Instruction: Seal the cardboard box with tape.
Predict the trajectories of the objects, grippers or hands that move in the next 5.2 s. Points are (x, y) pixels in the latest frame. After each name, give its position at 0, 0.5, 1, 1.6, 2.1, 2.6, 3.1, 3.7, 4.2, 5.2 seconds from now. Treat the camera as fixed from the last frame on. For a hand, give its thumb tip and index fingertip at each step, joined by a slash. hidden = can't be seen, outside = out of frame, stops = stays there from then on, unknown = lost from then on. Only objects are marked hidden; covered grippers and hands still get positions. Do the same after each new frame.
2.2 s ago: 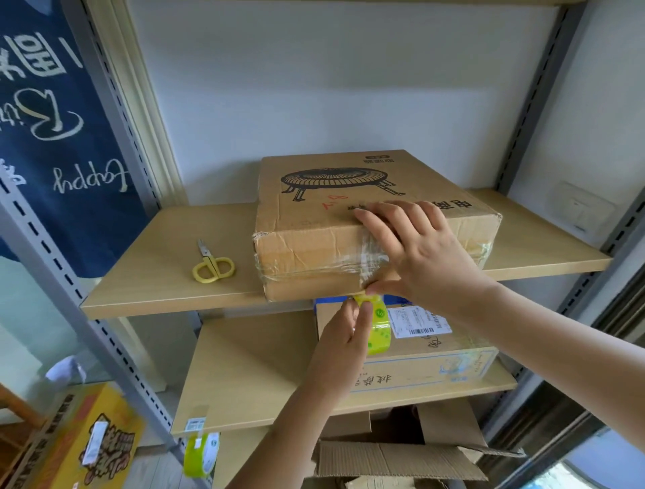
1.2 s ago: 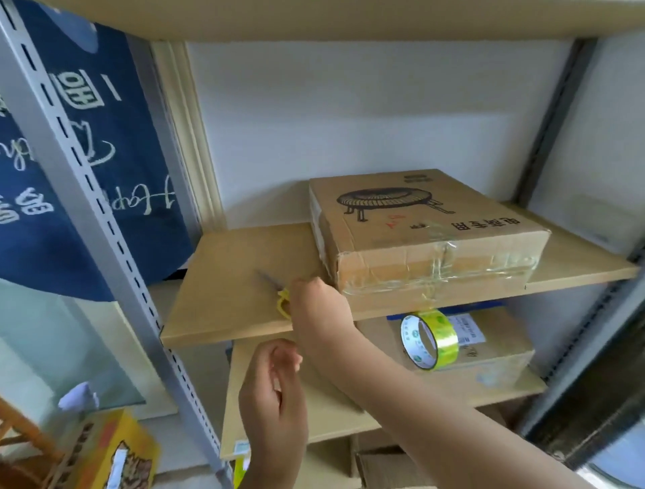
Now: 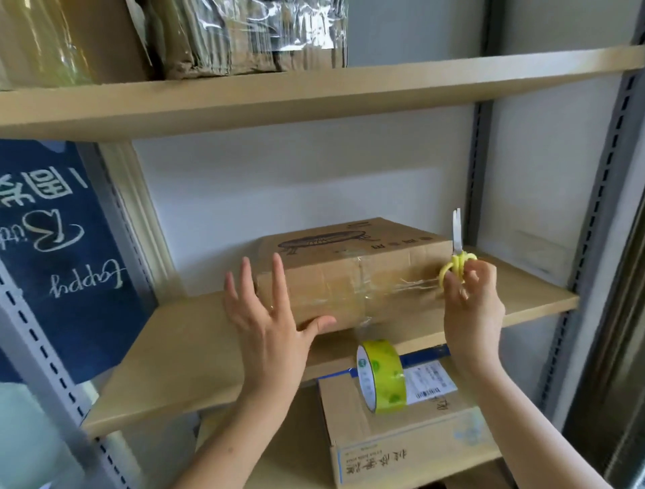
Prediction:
cardboard box with heater drawing: (353, 274) (360, 200) (346, 200) (341, 199) (335, 204) (335, 204) (335, 204) (332, 207) (354, 210) (308, 270)
yellow-handled scissors: (458, 254) (439, 246) (378, 227) (388, 188) (404, 167) (377, 167) (366, 266) (351, 304) stops
yellow-green tape roll: (381, 376) (381, 376) (381, 376) (381, 376) (345, 220) (350, 226) (304, 294) (294, 293) (233, 301) (149, 447)
left hand: (331, 315)/(272, 259) (357, 217)/(343, 181) (362, 191)/(353, 149) (336, 169)/(309, 175) (361, 183)/(341, 174) (362, 184)/(349, 188) (304, 244)/(308, 252) (286, 251)/(293, 256) (215, 260)/(225, 257) (148, 410)/(149, 391)
right hand: (450, 273)/(460, 267) (419, 268)/(415, 270) (359, 246)/(356, 244) (381, 201)/(380, 211) (397, 179)/(417, 200) (373, 176)/(389, 193) (378, 260)/(374, 264) (316, 153)/(314, 123) (355, 228)/(355, 209) (131, 390)/(123, 396)

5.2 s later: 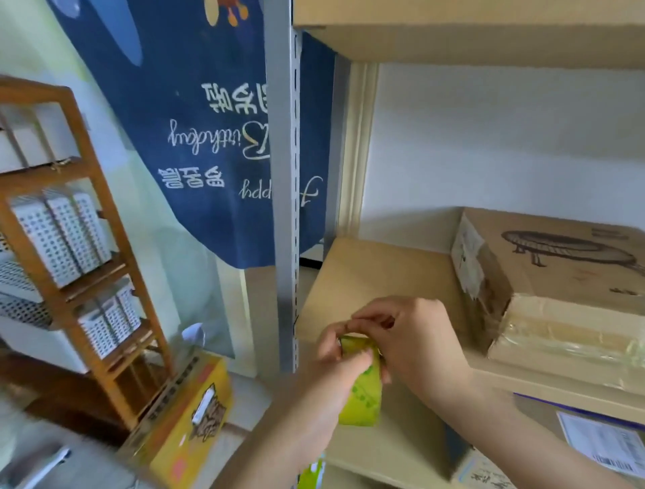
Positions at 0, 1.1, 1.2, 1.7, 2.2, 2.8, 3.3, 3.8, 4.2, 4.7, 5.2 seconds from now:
cardboard box with heater drawing: (564, 292) (564, 292) (564, 292) outside outside outside outside outside outside (549, 294) (549, 294)
yellow-handled scissors: (599, 335) (599, 335) (599, 335) (599, 335) (599, 335) (599, 335) (599, 335) (599, 337) (504, 286) (412, 280) (399, 287)
left hand: (375, 352)/(371, 333) (449, 326)/(434, 308) (536, 322)/(523, 272) (567, 252)/(543, 268) (553, 205)/(554, 225) (477, 248)/(453, 207) (562, 214)/(540, 174) (578, 341)/(556, 326) (467, 306)/(477, 305) (406, 284)/(402, 290) (342, 366)/(334, 361)
right hand: (356, 324)/(353, 328) (447, 284)/(436, 267) (543, 297)/(533, 271) outside outside outside outside outside outside (518, 338)/(496, 312) (373, 315)/(368, 337)

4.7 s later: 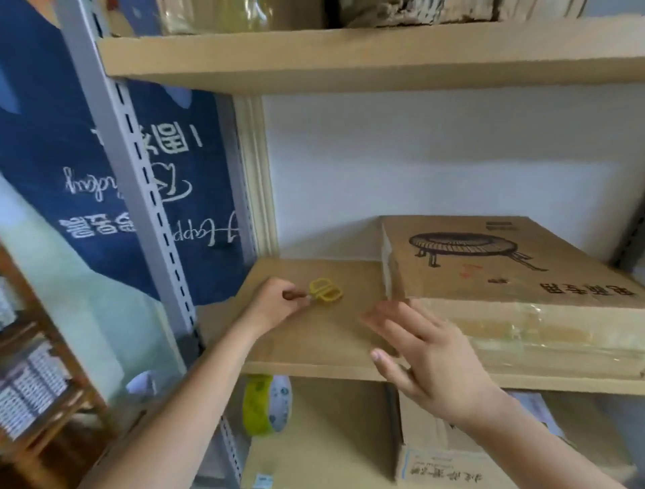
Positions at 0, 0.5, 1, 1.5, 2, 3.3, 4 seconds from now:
cardboard box with heater drawing: (509, 292) (509, 292) (509, 292) (509, 292) (509, 292) (538, 330) (549, 340)
yellow-green tape roll: (267, 404) (265, 400) (254, 425) (247, 423) (536, 423) (509, 464) (494, 419)
left hand: (312, 297)/(309, 303) (248, 392)/(244, 388) (246, 370)/(258, 379) (254, 362)/(264, 381) (553, 391)/(521, 367) (532, 440)/(532, 485) (542, 454)/(534, 437)
right hand: (371, 335)/(364, 313) (265, 335)/(270, 357) (250, 342)/(282, 370) (256, 336)/(249, 342) (561, 289)/(551, 277) (533, 369)/(498, 289) (532, 408)/(525, 297)

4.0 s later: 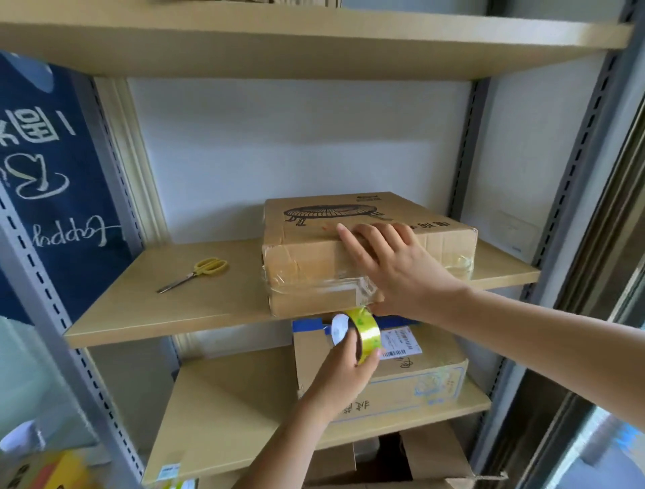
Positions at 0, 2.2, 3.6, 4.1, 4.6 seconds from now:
cardboard box with heater drawing: (363, 250) (308, 248) (256, 188) (290, 182) (308, 192)
yellow-green tape roll: (356, 336) (347, 337) (293, 356) (312, 258) (316, 344)
left hand: (381, 345)/(380, 339) (344, 284)/(350, 309) (296, 347)/(315, 364) (307, 216)/(325, 252) (311, 316)/(324, 354)
right hand: (367, 309)/(345, 221) (318, 253)/(317, 230) (314, 260)/(262, 131) (302, 93)/(298, 79) (290, 117)/(302, 77)

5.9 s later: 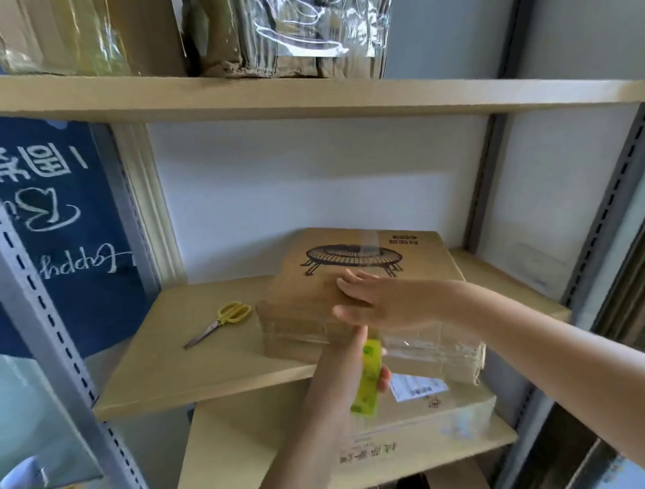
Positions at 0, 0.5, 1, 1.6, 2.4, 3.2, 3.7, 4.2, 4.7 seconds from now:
cardboard box with heater drawing: (371, 297) (367, 288) (367, 299) (365, 249) (377, 234) (382, 225) stops
yellow-handled scissors: (222, 321) (222, 321) (222, 321) (222, 321) (228, 316) (340, 221) (417, 201) (415, 207) (377, 284)
yellow-green tape roll: (368, 376) (354, 414) (344, 416) (345, 377) (354, 250) (354, 250) (360, 244) (365, 253) (320, 330)
left hand: (362, 323)/(382, 358) (360, 389)/(359, 417) (356, 394)/(355, 404) (348, 349)/(366, 366) (231, 310)/(213, 312) (301, 225)/(309, 218) (387, 205)/(360, 174) (372, 219)/(372, 221) (321, 293)/(319, 300)
right hand: (337, 310)/(336, 276) (389, 381)/(365, 284) (413, 367)/(354, 271) (396, 272)/(344, 198) (386, 163)/(371, 135) (348, 167)/(343, 198) (410, 209)/(427, 219) (401, 214)/(431, 237) (373, 285)/(382, 289)

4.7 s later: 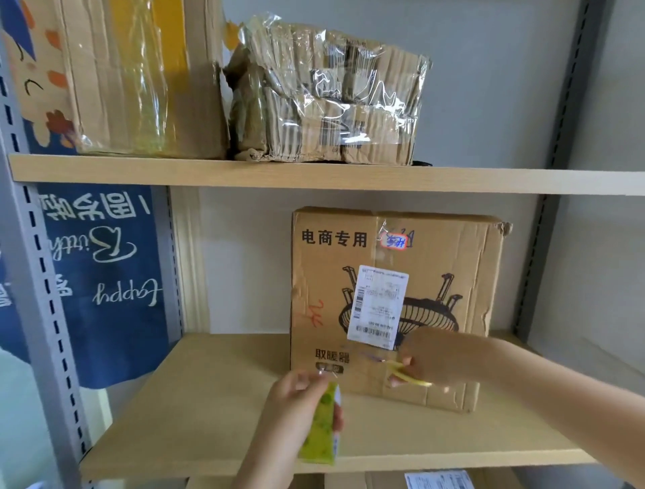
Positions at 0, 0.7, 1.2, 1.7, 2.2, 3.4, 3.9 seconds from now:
cardboard box with heater drawing: (393, 305) (391, 311) (395, 299) (462, 288) (455, 354) stops
yellow-handled scissors: (397, 371) (337, 411) stops
yellow-green tape roll: (321, 421) (278, 408) (297, 402) (295, 406) (306, 415) outside outside
left hand: (330, 374)/(327, 380) (279, 364)/(280, 366) (294, 358)/(299, 360) (293, 364)/(300, 364) (305, 380)/(311, 370) (169, 469)/(104, 473) (419, 401)/(408, 364)
right hand: (392, 372)/(403, 377) (361, 255)/(379, 212) (380, 258)/(397, 199) (469, 310)/(481, 272) (456, 420)/(459, 416) (174, 417)/(196, 380) (460, 376)/(451, 355)

